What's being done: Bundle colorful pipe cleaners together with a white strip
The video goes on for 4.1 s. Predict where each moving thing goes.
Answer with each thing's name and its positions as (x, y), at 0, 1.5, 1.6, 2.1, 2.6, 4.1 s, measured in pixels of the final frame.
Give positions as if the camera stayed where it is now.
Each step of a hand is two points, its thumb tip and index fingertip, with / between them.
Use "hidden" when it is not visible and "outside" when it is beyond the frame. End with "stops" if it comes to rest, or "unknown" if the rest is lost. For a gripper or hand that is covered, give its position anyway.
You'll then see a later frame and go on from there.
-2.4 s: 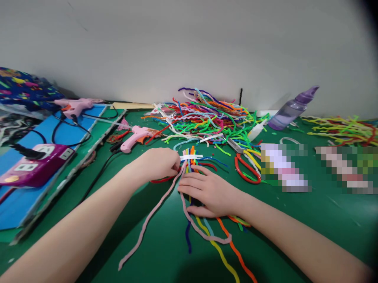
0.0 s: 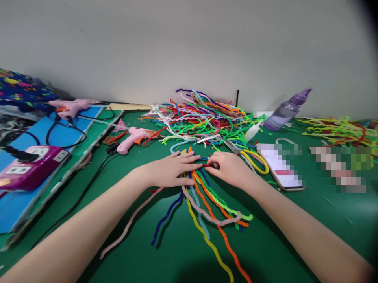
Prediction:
bundle of colorful pipe cleaners: (195, 191) (196, 191) (196, 191) (195, 188) (194, 189) (193, 182)
red pipe cleaner: (210, 165) (229, 129) (219, 132) (203, 146) (194, 145) (194, 145)
left hand: (195, 185)/(205, 166) (191, 182)/(205, 168) (192, 183)/(205, 168) (193, 163)/(199, 157) (180, 164)/(179, 163) (183, 159)/(180, 160)
right hand: (208, 167)/(209, 168) (262, 132)/(264, 134) (253, 135)/(256, 137) (226, 151)/(228, 152) (202, 166)/(197, 163) (197, 158)/(197, 159)

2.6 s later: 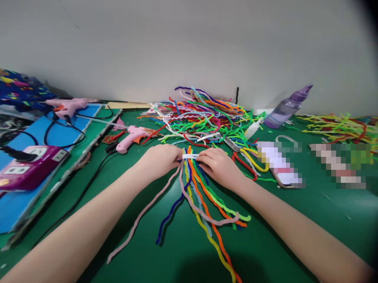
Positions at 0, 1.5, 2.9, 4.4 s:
white strip: (190, 156) (188, 153) (191, 154) (179, 156)
left hand: (179, 163)/(179, 162) (183, 158)/(180, 159) (183, 158)/(185, 156) (201, 188)/(207, 174)
right hand: (202, 164)/(197, 162) (197, 157)/(197, 158) (200, 153)/(196, 153) (192, 155)/(189, 156)

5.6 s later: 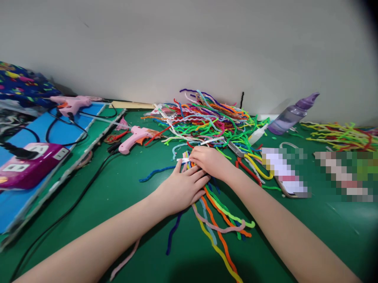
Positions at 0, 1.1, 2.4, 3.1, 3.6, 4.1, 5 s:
bundle of colorful pipe cleaners: (204, 200) (204, 200) (203, 200) (203, 199) (197, 190) stops
white strip: (185, 160) (187, 159) (206, 149) (210, 142) (209, 142) (190, 144) (189, 149)
left hand: (206, 193)/(211, 179) (206, 192)/(211, 179) (206, 193)/(212, 179) (206, 192)/(212, 179) (193, 158)/(192, 165) (185, 153)/(183, 159) (182, 149)/(176, 156)
right hand: (192, 159)/(190, 162) (193, 157)/(194, 160) (206, 149)/(208, 151) (214, 138)/(214, 141) (208, 147)/(208, 150) (195, 156)/(191, 145) (200, 152)/(198, 147)

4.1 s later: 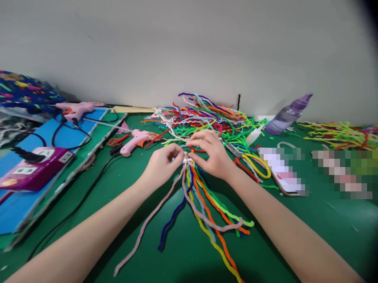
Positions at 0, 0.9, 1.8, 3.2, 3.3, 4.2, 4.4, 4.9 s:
white strip: (188, 145) (187, 150) (189, 158) stops
left hand: (183, 154)/(181, 159) (180, 150)/(175, 157) (182, 155)/(174, 161) (180, 158)/(176, 153) (179, 158)/(176, 154) (187, 164)/(186, 162) (185, 162)/(181, 165) (183, 162)/(179, 166)
right hand: (192, 156)/(188, 146) (198, 153)/(196, 148) (196, 157)/(201, 156) (198, 158)/(206, 154) (199, 158)/(205, 155) (195, 161)/(190, 161) (198, 161)/(190, 161) (201, 161)/(198, 162)

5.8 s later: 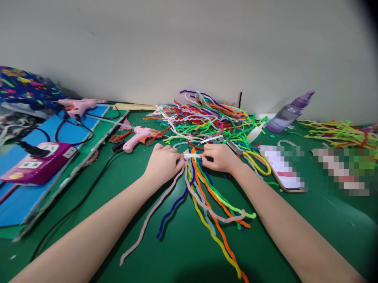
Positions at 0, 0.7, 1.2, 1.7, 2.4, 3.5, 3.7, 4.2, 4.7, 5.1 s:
left hand: (184, 157)/(180, 162) (187, 159)/(184, 159) (191, 163)/(189, 160) (199, 175)/(199, 167) (197, 174)/(197, 171) (195, 178)/(200, 179) (195, 179)/(199, 179) (196, 173)/(198, 170) (195, 172)/(198, 164) (196, 172)/(199, 160)
right hand: (204, 158)/(204, 160) (207, 148)/(203, 148) (208, 157)/(203, 157) (204, 160)/(203, 161) (205, 167)/(207, 168) (206, 184)/(211, 182) (208, 183)/(209, 181) (211, 180)/(216, 183) (202, 173)/(207, 175) (200, 173)/(206, 172)

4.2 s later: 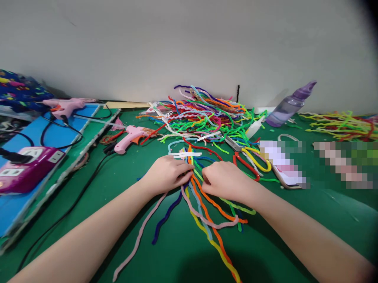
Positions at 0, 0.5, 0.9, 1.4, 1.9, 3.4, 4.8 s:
white strip: (187, 155) (187, 155) (193, 155) stops
left hand: (191, 174)/(194, 170) (191, 173)/(194, 164) (192, 172)/(195, 159) (190, 167)/(195, 162) stops
right hand: (208, 180)/(213, 184) (198, 173)/(204, 175) (196, 173)/(202, 172) (195, 169)/(201, 172) (197, 168)/(201, 170) (196, 167)/(197, 173) (204, 182)/(207, 184)

